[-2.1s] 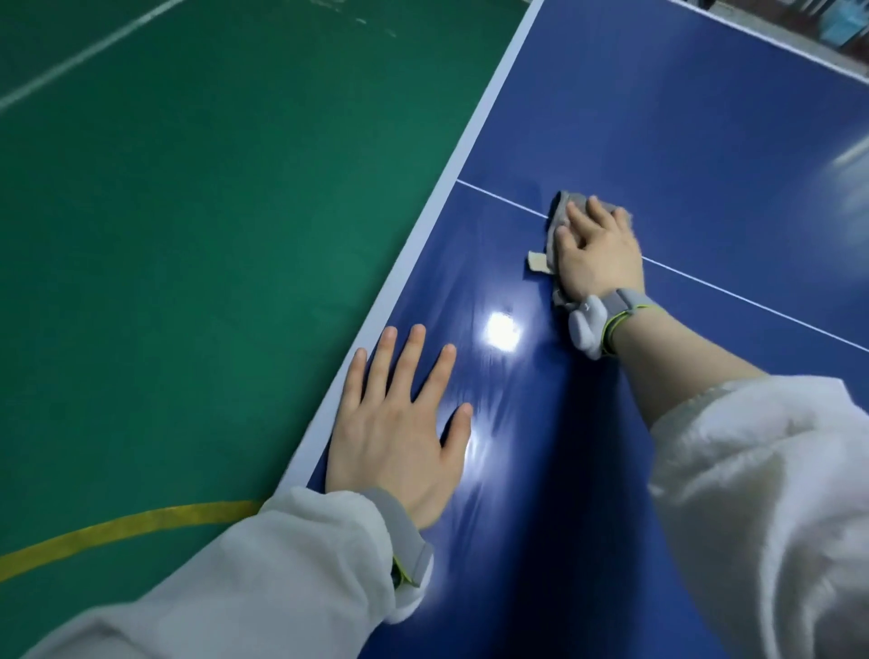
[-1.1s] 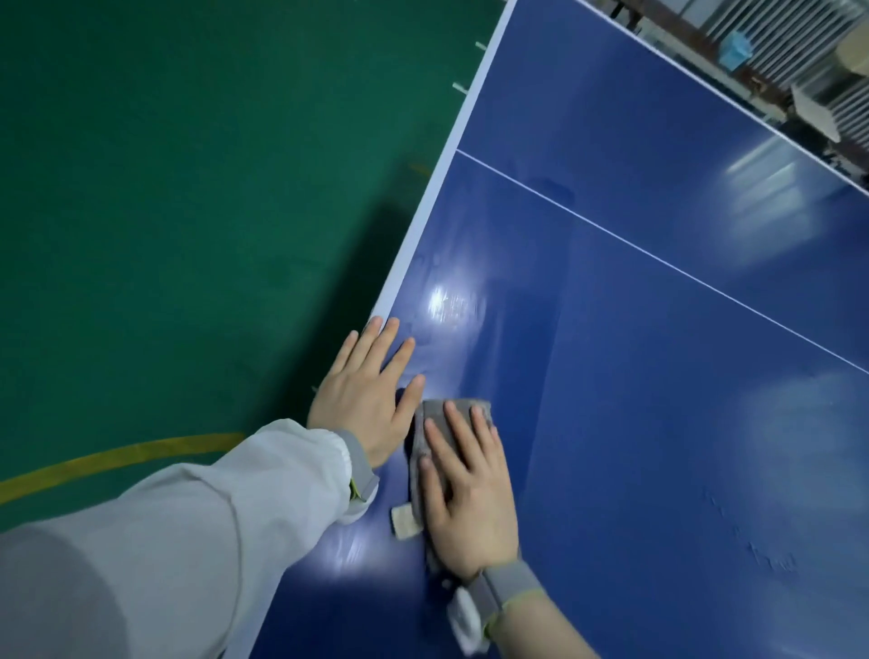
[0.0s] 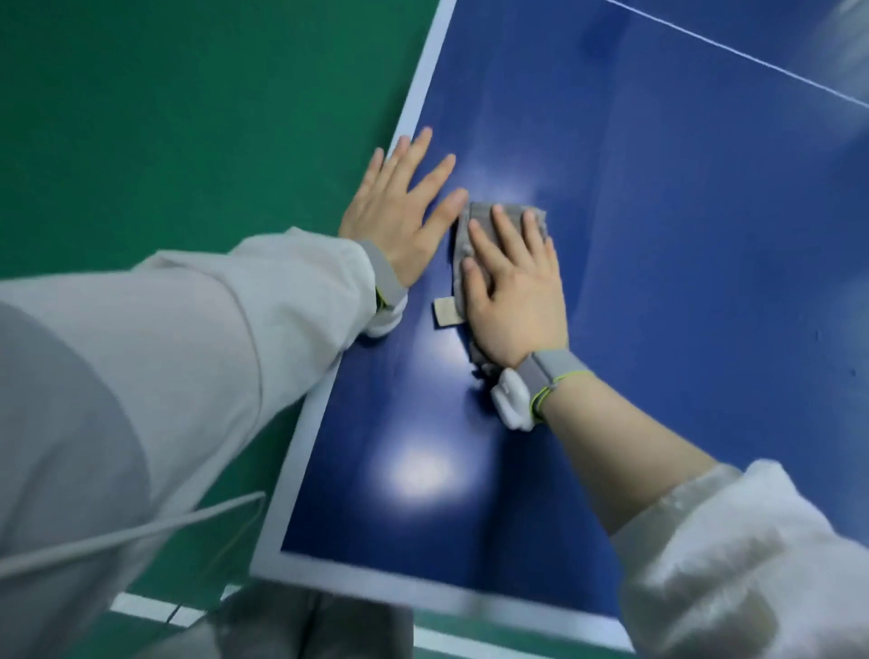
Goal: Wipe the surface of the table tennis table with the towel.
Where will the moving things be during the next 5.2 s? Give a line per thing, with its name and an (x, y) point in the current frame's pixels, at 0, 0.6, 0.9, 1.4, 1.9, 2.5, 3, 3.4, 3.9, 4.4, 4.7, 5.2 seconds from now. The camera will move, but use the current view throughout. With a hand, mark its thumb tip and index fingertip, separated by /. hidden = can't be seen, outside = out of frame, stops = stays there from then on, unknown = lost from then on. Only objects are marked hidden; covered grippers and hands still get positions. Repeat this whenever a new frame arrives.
grey towel with a white tag: (500, 283) (467, 428) (540, 266) (519, 326) (462, 555) (602, 314) (617, 214) (608, 427) (617, 382) (628, 146) (627, 96) (620, 210)
left hand: (455, 197)/(443, 159) (432, 301)/(427, 259) (436, 304)/(429, 253) (421, 304)/(424, 253) (438, 349)/(449, 293) (542, 282)/(520, 236) (549, 280)/(524, 235) (544, 266)/(527, 223) (571, 176)/(556, 135) (577, 171)/(558, 129) (577, 173)/(559, 131) (580, 169)/(563, 124)
right hand: (471, 262)/(474, 226) (442, 403)/(442, 362) (516, 247)/(520, 220) (492, 309)/(496, 278) (444, 522)/(457, 473) (586, 287)/(590, 255) (601, 191)/(603, 162) (581, 407)/(585, 360) (585, 364)/(586, 318) (610, 122)/(614, 95) (611, 72)/(612, 47) (595, 193)/(587, 161)

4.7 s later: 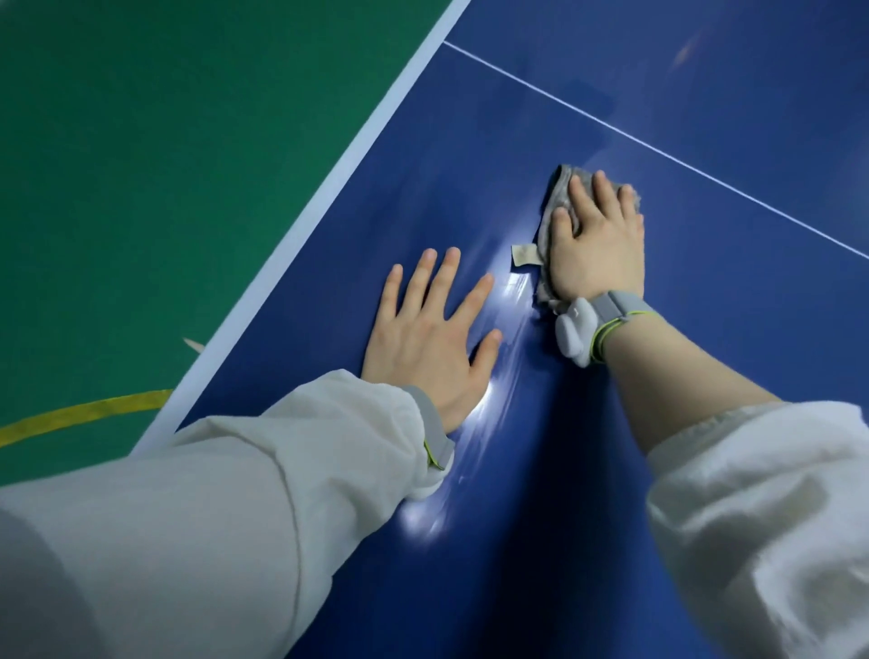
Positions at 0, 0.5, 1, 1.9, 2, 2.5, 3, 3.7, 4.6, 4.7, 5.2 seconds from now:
grey towel with a white tag: (587, 236) (540, 384) (570, 322) (633, 221) (646, 264) (602, 501) (656, 277) (673, 343) (619, 614) (638, 551) (658, 407)
left hand: (492, 330)/(483, 272) (487, 332)/(485, 267) (500, 321)/(480, 273) (507, 324)/(488, 262) (509, 325)/(489, 263) (518, 350)/(506, 281) (519, 349)/(501, 285) (516, 358)/(500, 290) (518, 503)/(480, 419) stops
right hand: (565, 209)/(576, 179) (508, 360)/(511, 315) (545, 290)/(544, 257) (612, 201)/(616, 173) (621, 244)/(625, 216) (583, 463)/(591, 411) (635, 255)/(636, 230) (653, 325)/(654, 288) (598, 573)/(600, 509) (612, 514)/(611, 457) (638, 384)/(644, 344)

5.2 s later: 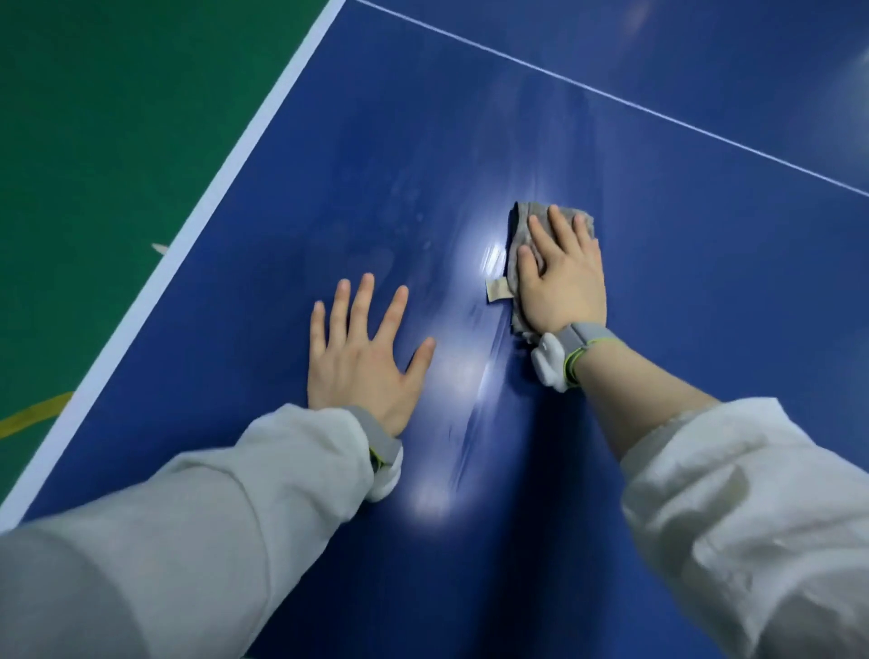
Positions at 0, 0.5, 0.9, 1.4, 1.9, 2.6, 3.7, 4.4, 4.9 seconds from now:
grey towel with a white tag: (550, 269) (447, 545) (407, 623) (604, 322) (627, 311) (570, 537) (608, 137) (601, 520) outside
left hand: (426, 339)/(397, 288) (400, 393)/(383, 333) (395, 406)/(376, 352) (503, 337)/(475, 286) (508, 338)/(479, 289) (540, 324)/(519, 272) (564, 257)/(529, 223) (550, 340)/(529, 293) (574, 381)/(561, 325)
right hand: (528, 249)/(535, 222) (420, 516)/(433, 466) (382, 579)/(399, 523) (592, 297)/(603, 272) (608, 289)/(618, 263) (563, 492)/(567, 454) (595, 113)/(592, 100) (582, 489)/(584, 451) (520, 617)/(524, 563)

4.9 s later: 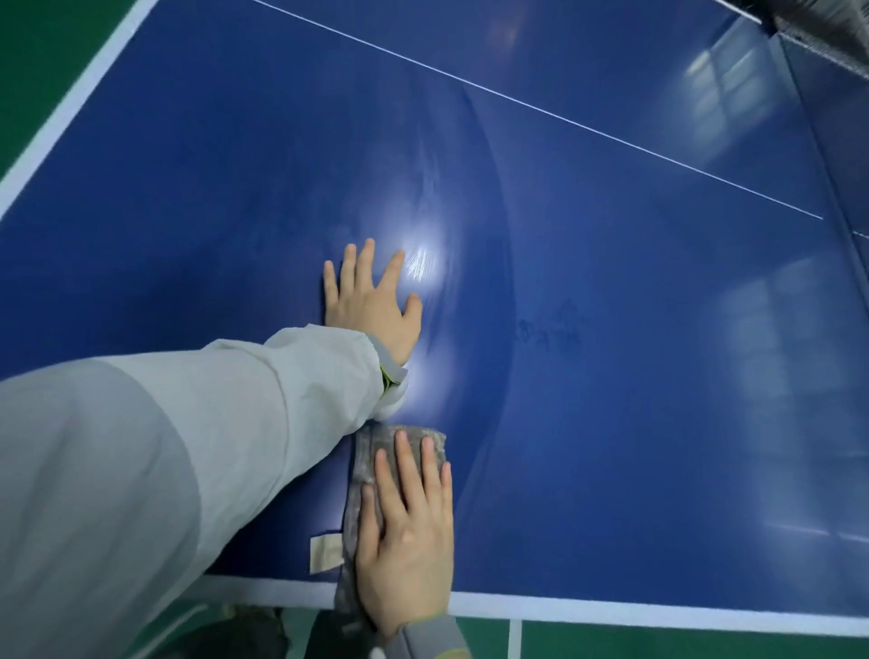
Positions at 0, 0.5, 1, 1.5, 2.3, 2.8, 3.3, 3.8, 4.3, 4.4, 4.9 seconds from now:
grey towel with a white tag: (394, 520) (521, 270) (488, 121) (521, 175) (478, 567) (573, 379) (543, 169) (555, 173) (618, 399) (613, 462) (594, 500)
left hand: (407, 290)/(394, 247) (473, 184)/(455, 148) (468, 189)/(442, 159) (471, 193)/(444, 165) (467, 341)/(461, 299) (525, 263)/(509, 226) (536, 212)/(511, 188) (533, 218)/(511, 189) (540, 297)/(524, 262) (544, 323)/(530, 284) (573, 325)/(557, 287)
right hand: (373, 485)/(378, 447) (506, 245)/(503, 233) (474, 105)/(469, 94) (509, 162)/(502, 148) (450, 539)/(454, 496) (565, 350)/(562, 328) (534, 152)/(526, 141) (547, 159)/(539, 145) (607, 383)/(606, 354) (598, 445)/(603, 410) (578, 478)/(587, 435)

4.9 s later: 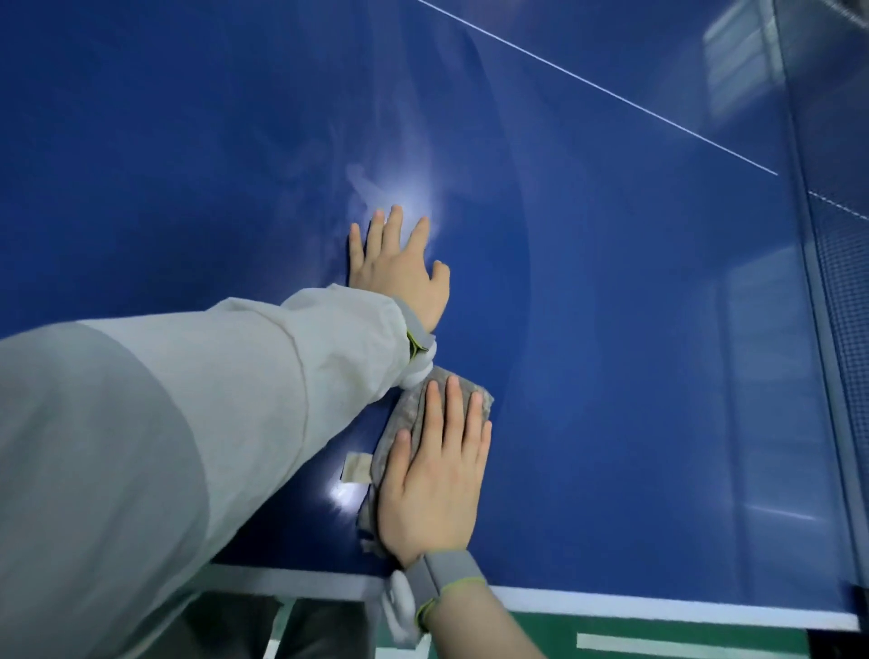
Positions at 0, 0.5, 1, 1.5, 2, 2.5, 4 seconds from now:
grey towel with a white tag: (426, 459) (517, 213) (482, 63) (571, 123) (544, 344) (465, 559) (599, 116)
left hand: (430, 259)/(419, 214) (474, 129)/(450, 92) (475, 133)/(446, 99) (476, 138)/(448, 104) (489, 256)/(489, 216) (482, 336)/(475, 287) (540, 166)/(516, 134)
right hand: (409, 434)/(434, 387) (502, 188)/(506, 160) (467, 43)/(463, 19) (557, 103)/(556, 83) (529, 321)/(525, 291) (440, 533)/(450, 476) (592, 99)/(592, 80)

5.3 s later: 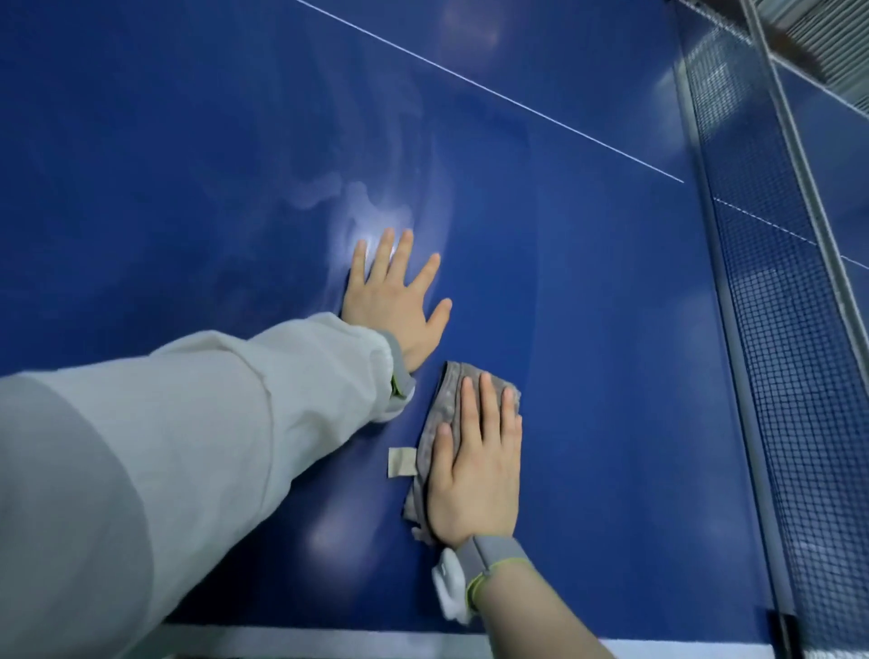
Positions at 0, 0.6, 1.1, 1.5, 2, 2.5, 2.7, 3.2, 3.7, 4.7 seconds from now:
grey towel with a white tag: (463, 451) (532, 184) (526, 140) (573, 306) (478, 588) (576, 427) (605, 326) (561, 155) (621, 229) (605, 561)
left hand: (446, 296)/(433, 249) (487, 212)/(466, 179) (491, 213)/(472, 179) (488, 258)/(479, 218) (485, 380)/(475, 330) (556, 314)/(539, 270) (573, 254)/(555, 218) (563, 253)/(538, 227) (568, 255)/(544, 223) (581, 418)/(567, 370)
right hand: (448, 425)/(468, 381) (518, 165)/(524, 145) (517, 126)/(516, 104) (560, 291)/(562, 263) (457, 568)/(480, 511) (567, 405)/(579, 367) (601, 306)/(601, 279) (554, 135)/(554, 116) (622, 215)/(618, 194) (602, 540)/(606, 493)

